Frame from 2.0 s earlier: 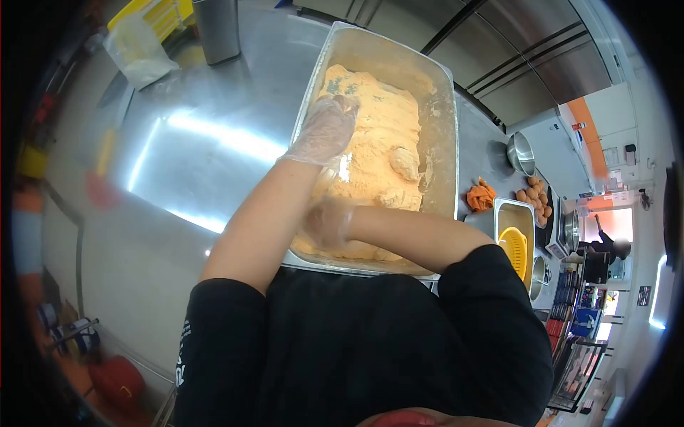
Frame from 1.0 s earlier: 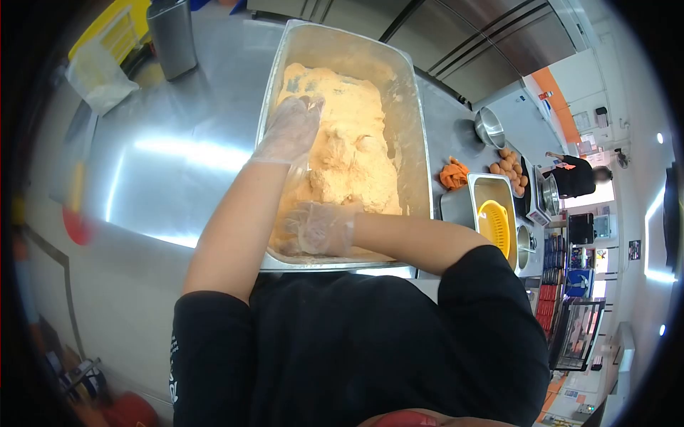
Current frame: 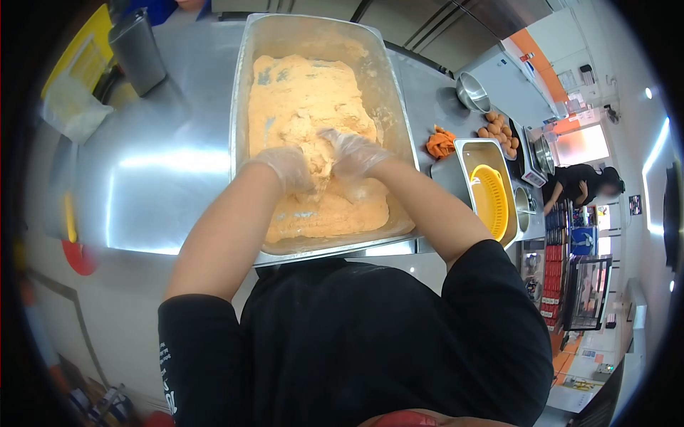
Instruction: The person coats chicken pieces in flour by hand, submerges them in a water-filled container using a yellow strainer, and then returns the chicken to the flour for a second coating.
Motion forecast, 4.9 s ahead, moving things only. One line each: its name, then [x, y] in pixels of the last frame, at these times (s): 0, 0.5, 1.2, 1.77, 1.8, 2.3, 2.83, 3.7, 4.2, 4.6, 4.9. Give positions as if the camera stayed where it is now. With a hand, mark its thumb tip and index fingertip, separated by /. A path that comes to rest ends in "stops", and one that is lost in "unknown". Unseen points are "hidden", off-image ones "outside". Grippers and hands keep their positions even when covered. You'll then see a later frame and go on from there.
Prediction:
handful of chicken pieces: [317, 162] [373, 170] [389, 166] [369, 178] [368, 176] [358, 181] [363, 174] [308, 176] [330, 172] [349, 160] [348, 166]
left hand: [311, 189]/[295, 174] [341, 171]/[323, 180] [318, 172]/[328, 139] [323, 168]/[315, 157] [326, 171]/[318, 159] [323, 185]/[321, 172] [325, 171]/[320, 156] [294, 139]/[295, 139] [293, 141]/[294, 127] [300, 163]/[306, 142] [296, 163]/[299, 145]
right hand: [340, 175]/[329, 151] [342, 165]/[360, 160] [357, 188]/[364, 174] [339, 192]/[343, 180] [336, 193]/[340, 179] [340, 191]/[336, 180] [334, 193]/[337, 177] [302, 193]/[305, 170] [348, 171]/[362, 162] [343, 158]/[343, 144] [331, 178]/[334, 167]

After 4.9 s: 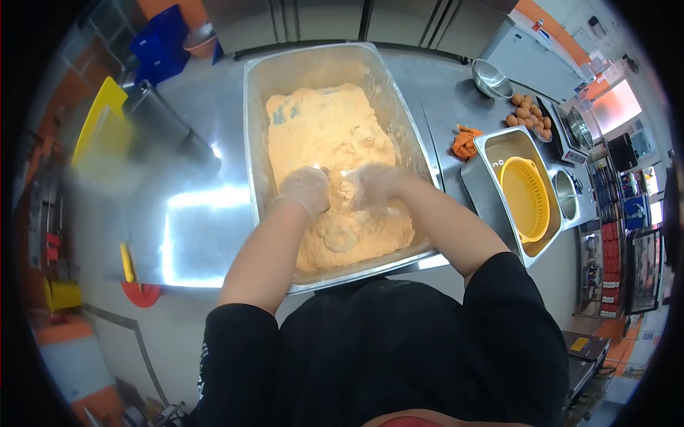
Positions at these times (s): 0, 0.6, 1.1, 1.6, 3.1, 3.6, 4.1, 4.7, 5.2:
handful of chicken pieces: [342, 203] [339, 199] [341, 214] [336, 208] [331, 168] [543, 171] [520, 202] stops
handful of chicken pieces: hidden hidden hidden hidden hidden hidden hidden [330, 194] [340, 204]
left hand: [318, 195]/[320, 178] [355, 241]/[351, 217] [350, 227]/[334, 209] [332, 234]/[323, 207] [345, 182]/[331, 173] [560, 194]/[552, 180] [533, 178]/[528, 172] [312, 199]/[306, 175] [331, 210]/[309, 183]
right hand: [350, 205]/[355, 193] [366, 204]/[349, 189] [368, 202]/[375, 189] [386, 201]/[374, 193] [345, 202]/[350, 193] [556, 191]/[558, 181] [545, 190]/[545, 181] [375, 218]/[368, 207] [370, 221]/[375, 208]

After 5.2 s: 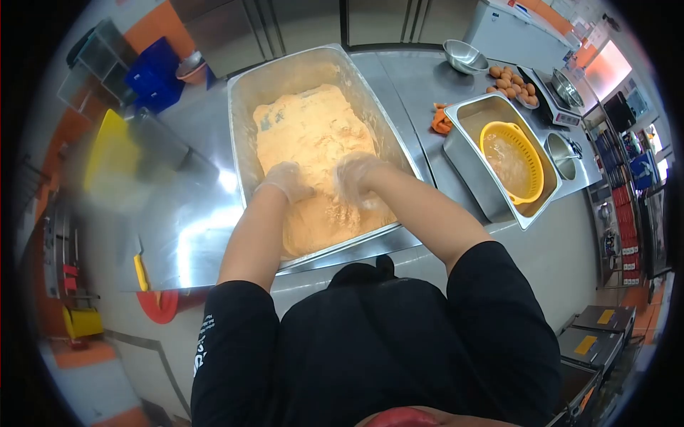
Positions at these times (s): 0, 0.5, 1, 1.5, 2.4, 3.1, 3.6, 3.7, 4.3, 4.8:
handful of chicken pieces: [323, 190] [327, 185] [330, 186] [313, 186] [305, 160] [325, 146] [525, 147] [519, 158] hidden hidden
left hand: [315, 196]/[294, 176] [316, 198]/[301, 184] [315, 195]/[302, 173] [303, 203]/[296, 188] [308, 159]/[300, 152] [324, 140]/[318, 125] [525, 148]/[522, 141] [520, 156]/[515, 151] [384, 111]/[373, 106] [291, 194]/[285, 179]
right hand: [352, 201]/[356, 190] [356, 177]/[354, 169] [370, 183]/[364, 176] [355, 177]/[350, 167] [320, 165]/[326, 153] [337, 174]/[340, 164] [534, 159]/[532, 147] [531, 170]/[526, 157] [521, 122]/[515, 113] [336, 172]/[333, 163]

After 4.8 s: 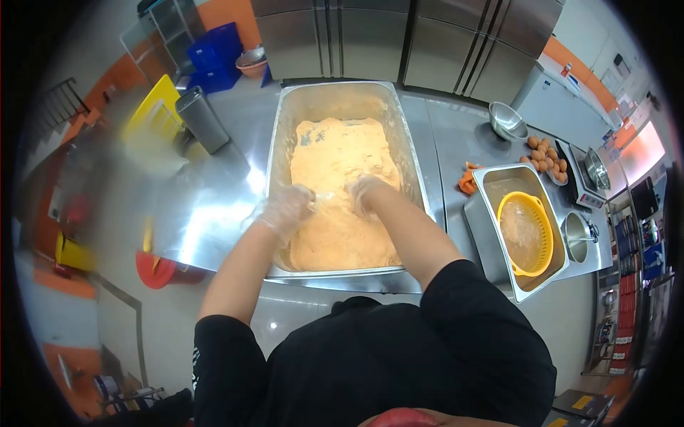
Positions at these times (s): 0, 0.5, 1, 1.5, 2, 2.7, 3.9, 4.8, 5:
handful of chicken pieces: [340, 196] [357, 193] [350, 197] [348, 184] [336, 174] [338, 171] [532, 259] hidden hidden
left hand: [311, 213]/[310, 198] [348, 230]/[355, 206] [340, 216]/[340, 197] [346, 199]/[341, 180] [320, 167]/[314, 157] [344, 174]/[339, 166] [521, 236]/[518, 224] [403, 323]/[392, 310] [401, 332]/[388, 319]
right hand: [359, 205]/[358, 195] [373, 194]/[370, 159] [361, 160]/[357, 149] [375, 186]/[362, 168] [389, 181]/[386, 173] [346, 194]/[345, 185] [552, 245]/[550, 238] [539, 200]/[538, 196] [532, 202]/[531, 196]

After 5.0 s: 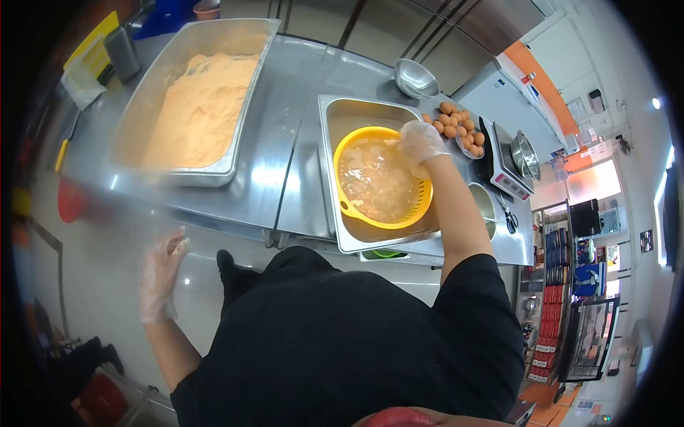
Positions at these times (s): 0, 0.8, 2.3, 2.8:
yellow plastic strainer: [383, 177] [389, 177] [433, 139] [411, 151]
handful of chicken pieces: [377, 181] [383, 178] [422, 148] [401, 156]
left hand: [185, 245]/[181, 230] [191, 240]/[185, 227] [391, 97]/[375, 102] [376, 114]/[369, 117]
right hand: [408, 148]/[409, 142] [413, 147]/[430, 156] [497, 131]/[490, 156] [461, 148]/[467, 161]

